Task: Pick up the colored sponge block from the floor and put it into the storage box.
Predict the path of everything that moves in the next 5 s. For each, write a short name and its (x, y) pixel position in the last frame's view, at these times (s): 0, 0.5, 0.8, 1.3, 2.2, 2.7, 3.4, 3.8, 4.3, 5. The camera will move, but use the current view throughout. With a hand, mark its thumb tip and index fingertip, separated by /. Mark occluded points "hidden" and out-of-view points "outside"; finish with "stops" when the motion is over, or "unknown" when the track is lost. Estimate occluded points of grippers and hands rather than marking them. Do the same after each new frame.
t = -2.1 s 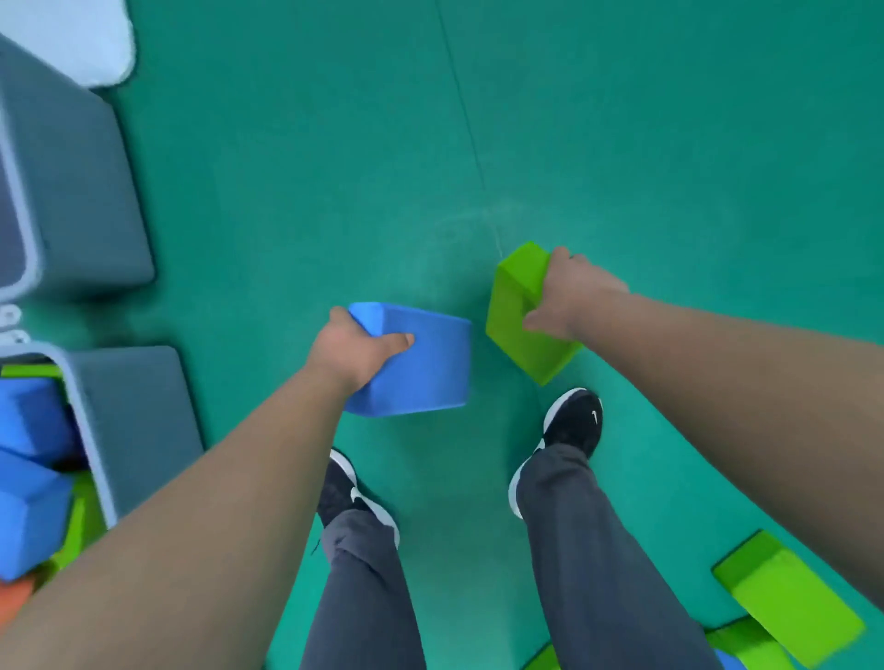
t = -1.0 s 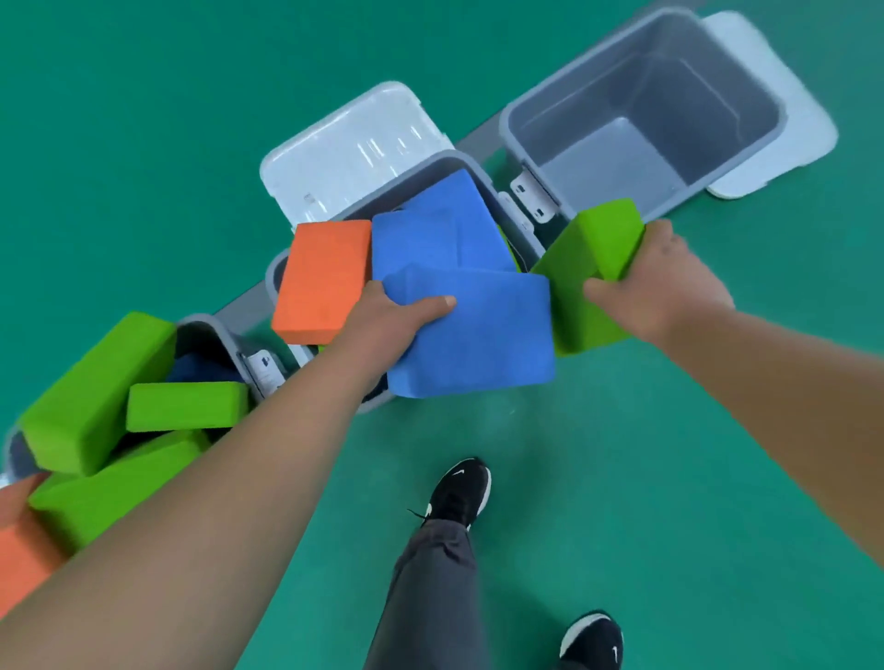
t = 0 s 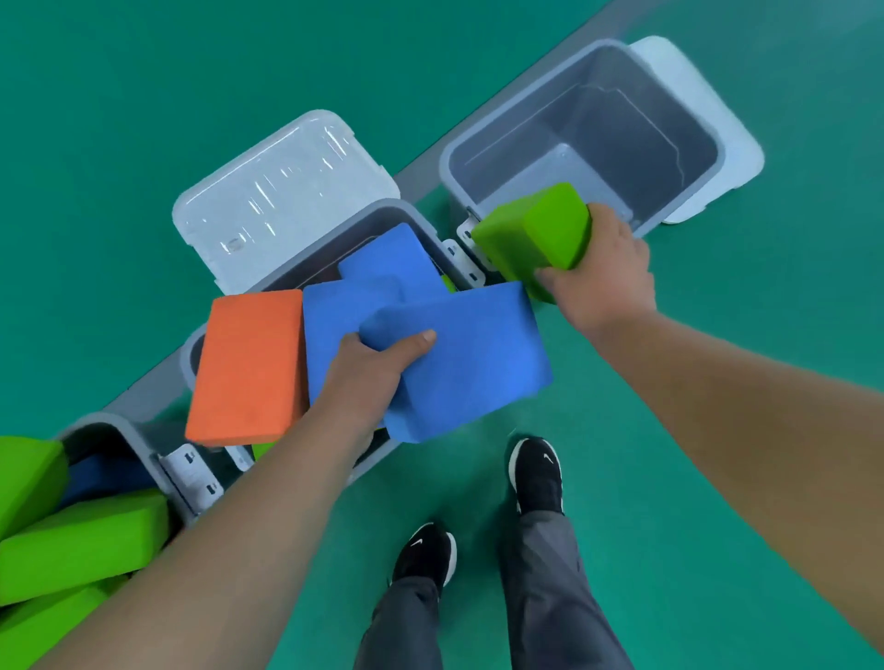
blue sponge block: (463, 359) (512, 233) (520, 205) (517, 225) stops
green sponge block: (533, 235) (615, 190) (611, 173) (561, 220) stops
left hand: (432, 327)/(385, 329) (536, 170)/(485, 209) (538, 158)/(505, 182) (526, 235)/(523, 241) (646, 513)/(634, 517) outside outside outside outside outside
right hand: (541, 274)/(582, 217) (644, 184)/(683, 160) (633, 180)/(669, 150) (612, 262)/(624, 250) (704, 577)/(703, 577) outside outside outside outside outside

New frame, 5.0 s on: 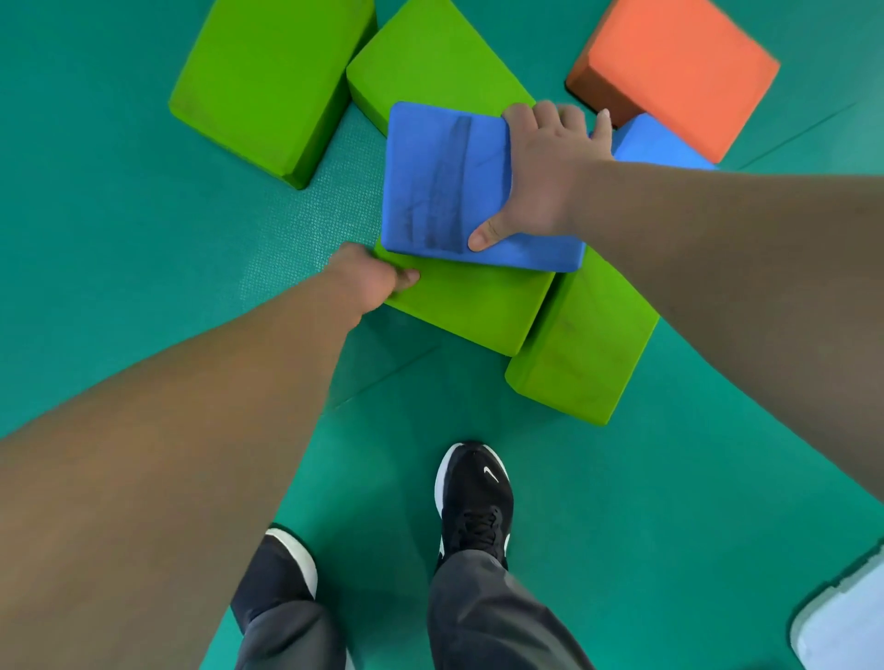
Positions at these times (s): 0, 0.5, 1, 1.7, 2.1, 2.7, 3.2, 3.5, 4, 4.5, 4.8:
green sponge block: (470, 298) (426, 332) (435, 343) (16, 559) outside outside outside outside outside outside outside
blue sponge block with dark stripe: (483, 187) (496, 279) (551, 290) (88, 405) (1, 610) outside outside outside outside outside outside
left hand: (427, 275)/(385, 268) (407, 337)/(383, 319) (414, 347)/(397, 350) outside outside outside outside outside outside outside outside
right hand: (467, 253)/(514, 136) (469, 327)/(539, 231) (529, 341)/(618, 277) outside outside outside outside outside outside outside outside

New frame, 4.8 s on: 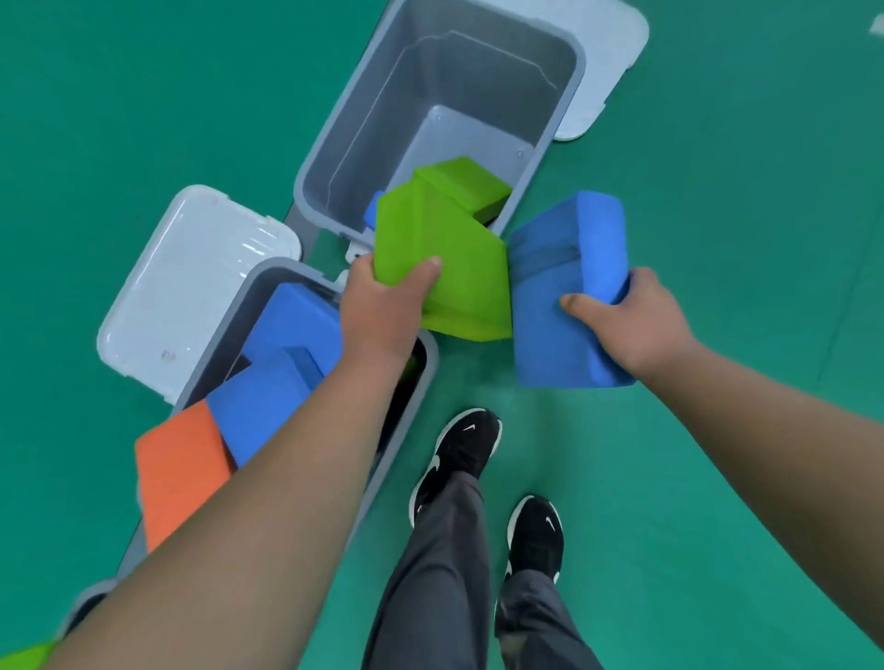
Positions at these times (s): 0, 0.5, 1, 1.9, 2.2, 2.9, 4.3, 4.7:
green sponge block: (445, 263) (407, 128) (385, 165) (385, 165) (385, 165) hidden hidden hidden
blue sponge block with dark stripe: (570, 290) (546, 145) (488, 150) (488, 150) (488, 150) hidden hidden hidden
left hand: (434, 261)/(406, 262) (385, 86)/(365, 124) (401, 191)/(404, 199) (534, 381)/(532, 385) (635, 503)/(629, 502) outside outside outside
right hand: (566, 298)/(607, 291) (512, 102)/(566, 112) (489, 163)/(512, 158) (619, 405)/(614, 413) (732, 628)/(727, 650) outside outside outside

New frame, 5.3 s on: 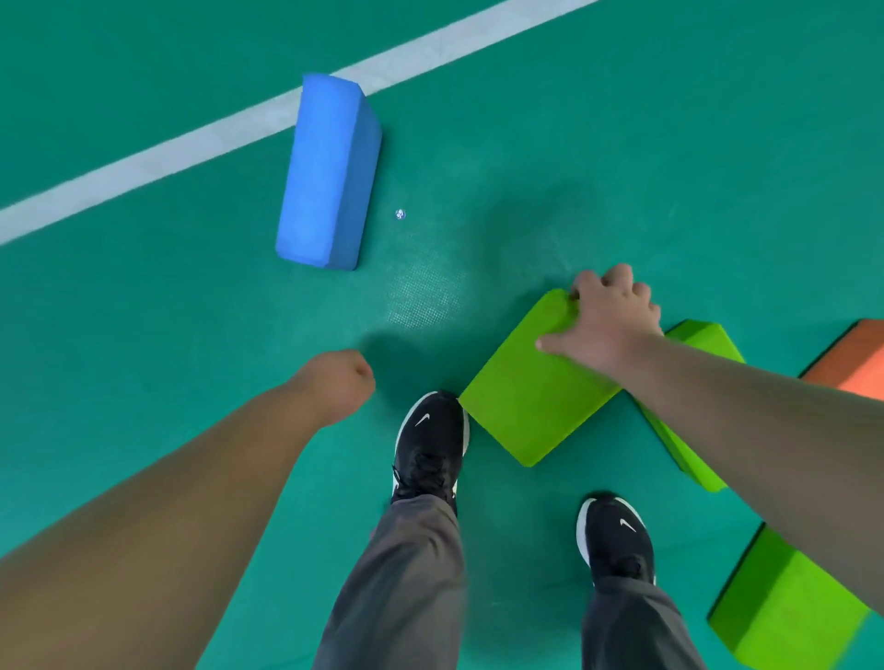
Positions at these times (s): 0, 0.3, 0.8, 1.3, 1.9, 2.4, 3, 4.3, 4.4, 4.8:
blue sponge block: (329, 171) (329, 171) (354, 173) (370, 294) (673, 434) (610, 480) outside outside outside outside
green sponge block: (540, 378) (516, 331) (468, 235) (470, 274) (747, 498) (701, 545) outside outside outside outside
left hand: (360, 381)/(365, 388) (324, 264)/(331, 252) (353, 251)/(305, 232) (380, 331)/(311, 320) (824, 563)/(747, 473) (706, 602)/(641, 522) outside outside outside outside
right hand: (537, 342)/(577, 299) (487, 306)/(534, 262) (441, 263)/(476, 208) (487, 320)/(480, 238) (832, 596)/(874, 540) (761, 645)/(797, 576) outside outside outside outside

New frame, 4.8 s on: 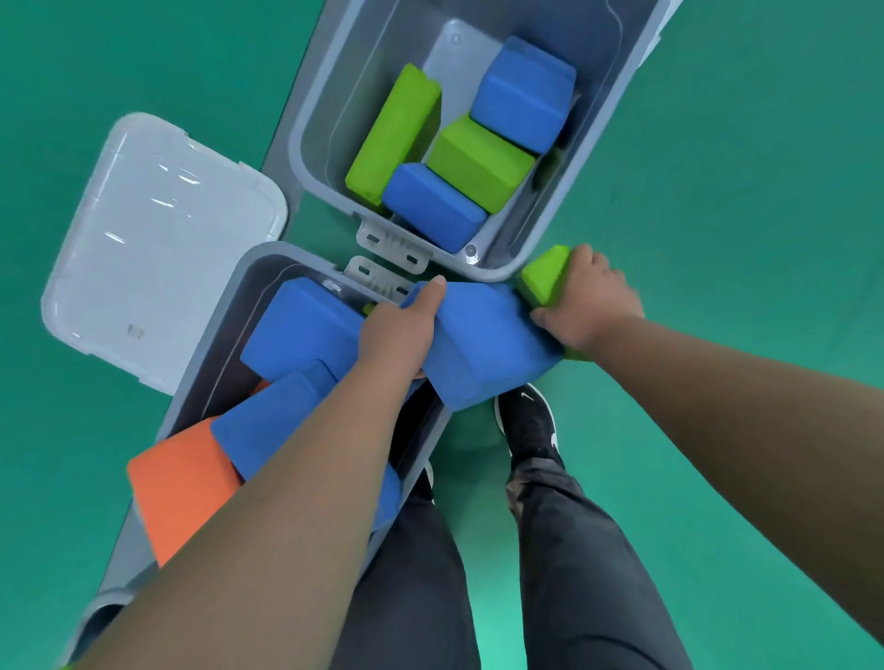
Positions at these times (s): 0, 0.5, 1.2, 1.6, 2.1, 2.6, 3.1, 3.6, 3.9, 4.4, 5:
blue sponge block: (483, 340) (554, 293) (474, 40) stops
green sponge block: (550, 279) (653, 232) (567, 18) stops
left hand: (442, 273)/(424, 315) (535, 209)/(494, 260) (437, 130)/(436, 173) (436, 289)/(453, 315) (384, 426)/(399, 428) outside outside outside outside outside outside
right hand: (534, 315)/(573, 273) (663, 245)/(722, 203) (600, 127)/(640, 5) (554, 269)/(545, 230) (428, 389)/(422, 378) outside outside outside outside outside outside

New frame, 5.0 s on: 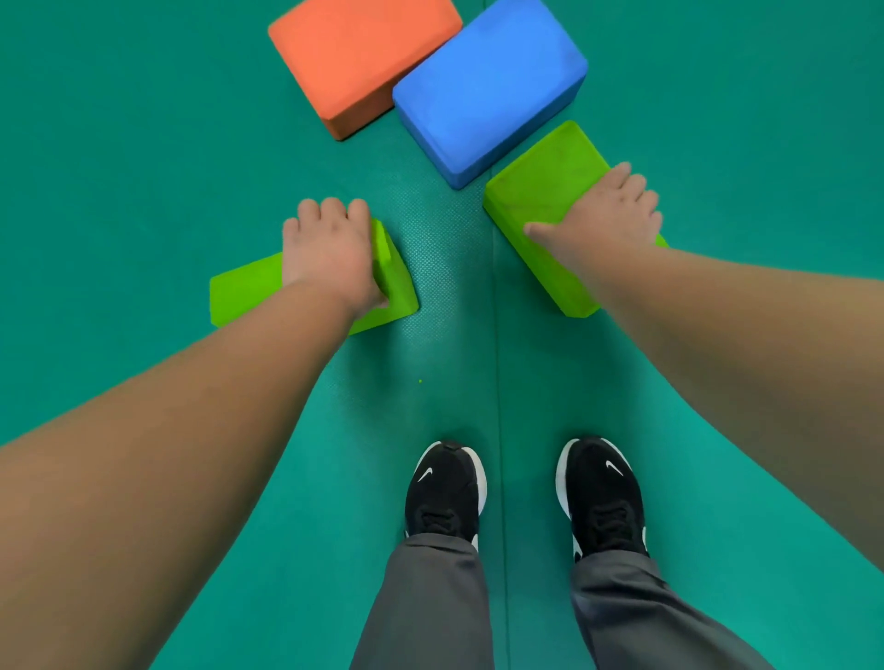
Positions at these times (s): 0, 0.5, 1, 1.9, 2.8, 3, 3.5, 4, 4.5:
green sponge block: (312, 280) (323, 326) (417, 419) outside outside outside outside outside hidden
green sponge block: (564, 217) (549, 226) (577, 332) outside outside outside outside outside hidden
left hand: (387, 303)/(352, 234) (386, 303)/(379, 264) (450, 409)/(413, 357) outside outside unknown
right hand: (524, 223)/(631, 173) (535, 255)/(624, 205) (586, 354)/(651, 298) outside outside outside outside outside outside

